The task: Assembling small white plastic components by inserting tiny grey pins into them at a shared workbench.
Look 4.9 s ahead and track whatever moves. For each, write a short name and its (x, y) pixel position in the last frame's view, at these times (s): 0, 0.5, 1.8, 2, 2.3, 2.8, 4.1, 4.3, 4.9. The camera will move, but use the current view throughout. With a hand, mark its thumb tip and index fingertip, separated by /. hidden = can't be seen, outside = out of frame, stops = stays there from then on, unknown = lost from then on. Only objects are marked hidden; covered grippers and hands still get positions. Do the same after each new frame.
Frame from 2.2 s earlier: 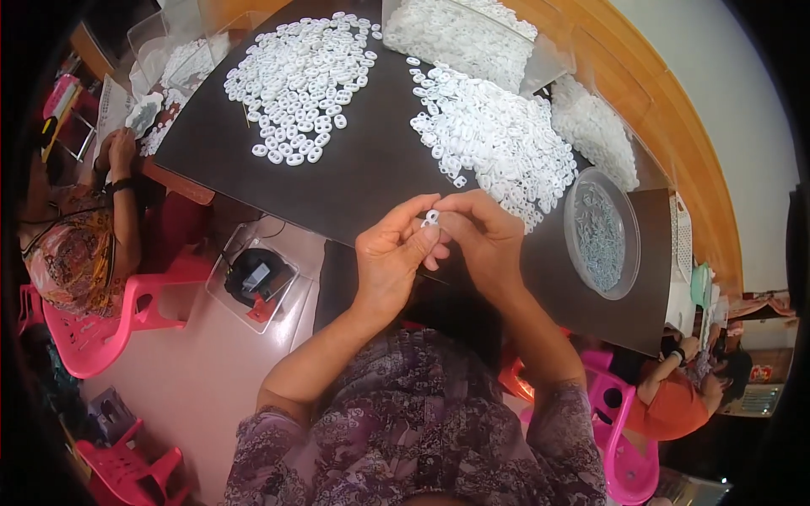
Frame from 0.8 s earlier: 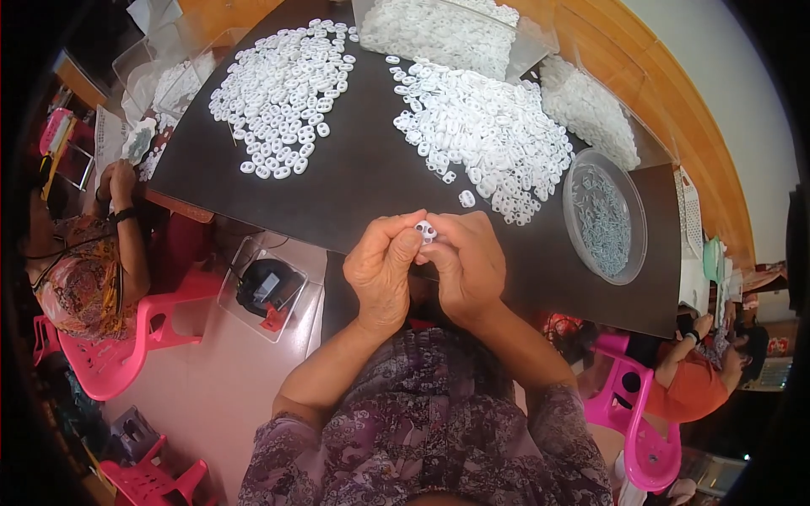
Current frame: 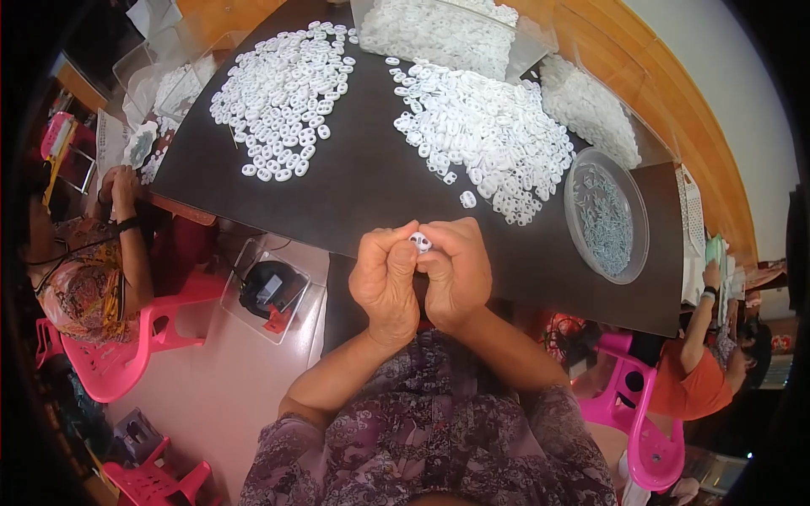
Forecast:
white plastic two-hole cord lock: (420, 242) (453, 233) hidden hidden hidden hidden hidden hidden hidden
left hand: (406, 243)/(411, 228) (438, 239)/(442, 215) (437, 182)/(444, 180) (441, 184)/(445, 182) (456, 195)/(456, 191) (416, 181)/(413, 178) (425, 210)/(427, 207) (427, 192)/(432, 192) (445, 218)/(450, 217)
right hand: (419, 248)/(428, 230) (467, 235)/(471, 223) (577, 182)/(578, 175) (559, 188)/(559, 179) (545, 196)/(544, 189) (480, 198)/(478, 191) (443, 219)/(441, 209) (442, 207)/(440, 201) (466, 220)/(468, 204)

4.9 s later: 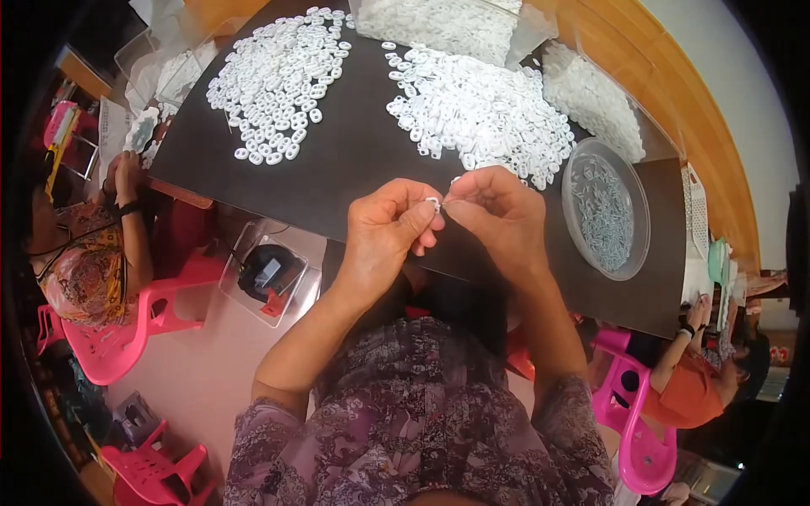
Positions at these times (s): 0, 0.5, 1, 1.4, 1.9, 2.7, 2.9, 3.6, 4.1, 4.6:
small white plastic insert: (433, 204) (424, 209) (418, 211) (414, 209) (415, 207) (420, 169) (421, 158) (438, 194) (417, 202) (415, 201)
tiny grey metal pin: (442, 205) (432, 213) (427, 215) (424, 213) (424, 209) hidden hidden (445, 199) (427, 205) hidden
left hand: (433, 203)/(439, 203) (425, 208)/(431, 208) (417, 209)/(424, 211) (414, 209)/(421, 209) (414, 204)/(422, 206) (413, 195)/(417, 194) (424, 160)/(428, 161) (438, 194)/(441, 190) (418, 201)/(425, 199) (416, 201)/(418, 198)
right hand: (456, 206)/(458, 190) (441, 215)/(445, 200) (437, 213)/(441, 199) (435, 213)/(439, 195) (434, 210)/(438, 192) (427, 199)/(430, 184) (439, 164)/(443, 148) (453, 202)/(458, 186) (439, 204)/(439, 188) (427, 203)/(431, 189)

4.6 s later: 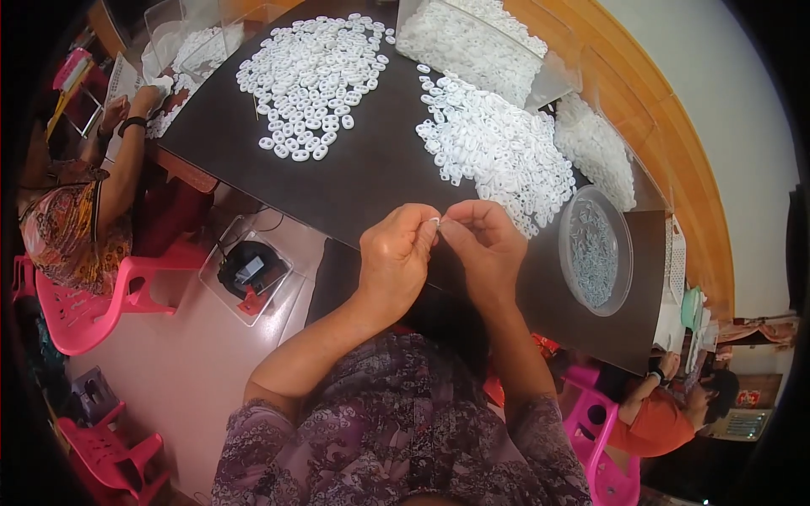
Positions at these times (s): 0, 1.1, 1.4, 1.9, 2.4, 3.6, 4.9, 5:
small white plastic insert: (434, 221) (418, 223) (410, 220) stops
left hand: (436, 222)/(437, 219) (420, 225)/(426, 224) (409, 215)/(415, 216) stops
right hand: (444, 225)/(450, 213) (430, 225)/(428, 230) (521, 219)/(519, 212) (495, 214)/(496, 209) (490, 196)/(487, 186) (489, 223)/(493, 219) (461, 203)/(463, 193) (459, 202)/(461, 192)

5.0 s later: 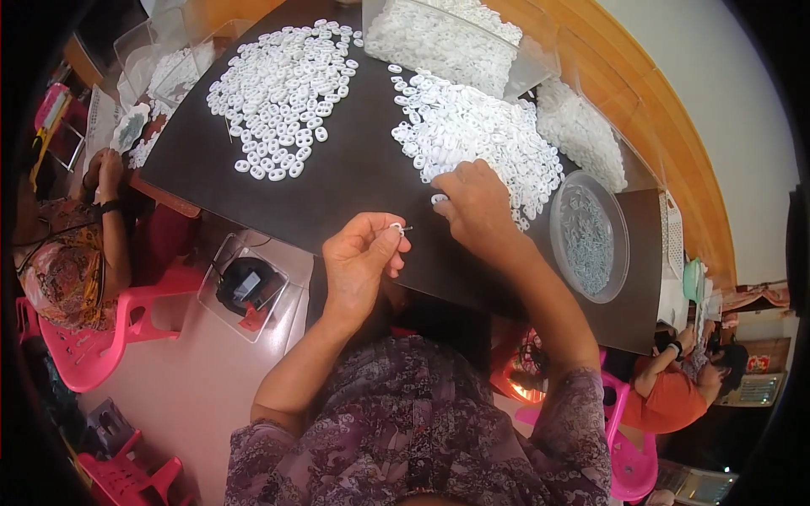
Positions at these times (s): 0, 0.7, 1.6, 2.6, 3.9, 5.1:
small white plastic insert: (397, 228) (396, 222) (399, 226) (400, 229) (409, 237) (404, 247)
white oval plastic shell: hidden (434, 208) (414, 218) (407, 224) (414, 239) (408, 249)
right hand: (445, 202)/(445, 193) (438, 210)/(437, 198) (423, 221)/(421, 209) (423, 228)/(414, 217) (410, 254)/(420, 229) (398, 260)/(415, 238)

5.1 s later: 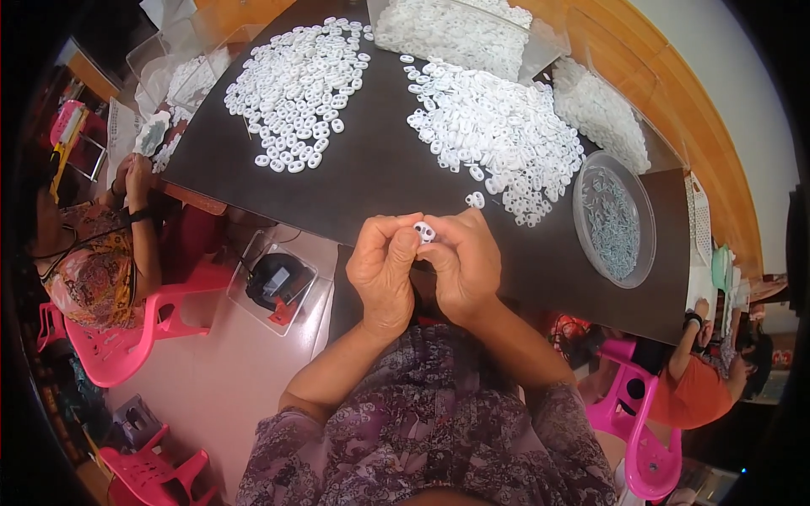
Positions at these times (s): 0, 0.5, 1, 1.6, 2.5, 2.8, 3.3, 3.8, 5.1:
small white plastic insert: (421, 230) (431, 225) (441, 237) (440, 247) (661, 113) (645, 96) hidden hidden hidden
white oval plastic shell: (425, 231) (434, 228) (444, 238) (443, 250) (661, 113) (645, 96) hidden hidden hidden
small white plastic insert: hidden hidden hidden hidden hidden hidden (439, 200) (461, 214) (439, 221)
tiny grey metal pin: hidden hidden hidden hidden hidden hidden (499, 201) (499, 201) (448, 224)
left hand: (411, 231)/(413, 220) (417, 224)/(424, 220) (423, 236)/(430, 228) (426, 245)/(431, 239) (471, 201)/(468, 201) (459, 203)/(457, 200) (438, 202)/(440, 194) (461, 219)/(458, 212) (442, 221)/(444, 222)
right hand: (416, 243)/(432, 220) (426, 240)/(442, 219) (432, 250)/(449, 225) (432, 256)/(448, 234) (663, 116)/(664, 110) (649, 93)/(651, 92) (618, 167)/(618, 161) (511, 211)/(513, 208) (456, 228)/(460, 215)

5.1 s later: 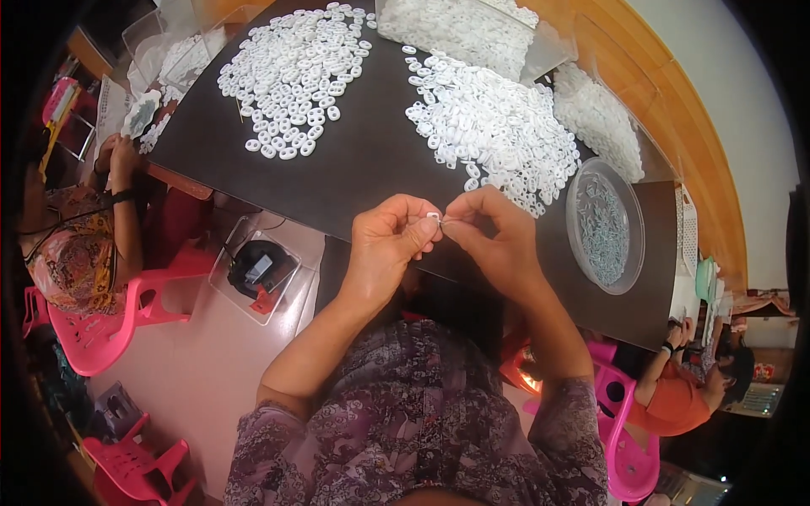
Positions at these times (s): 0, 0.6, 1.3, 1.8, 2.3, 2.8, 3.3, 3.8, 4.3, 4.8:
small white plastic insert: (433, 218) (432, 221) (429, 218) (422, 212) (415, 205) (408, 195) (403, 188) (405, 203) (409, 212) (411, 210)
tiny grey metal pin: (442, 221) (439, 222) (436, 222) (432, 215) (427, 207) (420, 194) (415, 186) (416, 199) (419, 207) hidden
white oval plastic shell: hidden hidden hidden hidden (449, 166) (436, 195) (430, 212) (434, 199) (428, 198) (420, 203)
right hand: (450, 226)/(455, 213) (443, 227)/(447, 215) (445, 221)/(447, 209) (462, 157)/(461, 148) (456, 169)/(455, 161) (444, 199)/(442, 184) (432, 218)/(428, 204) (442, 204)/(433, 190) (438, 202)/(430, 189) (435, 207)/(426, 193)

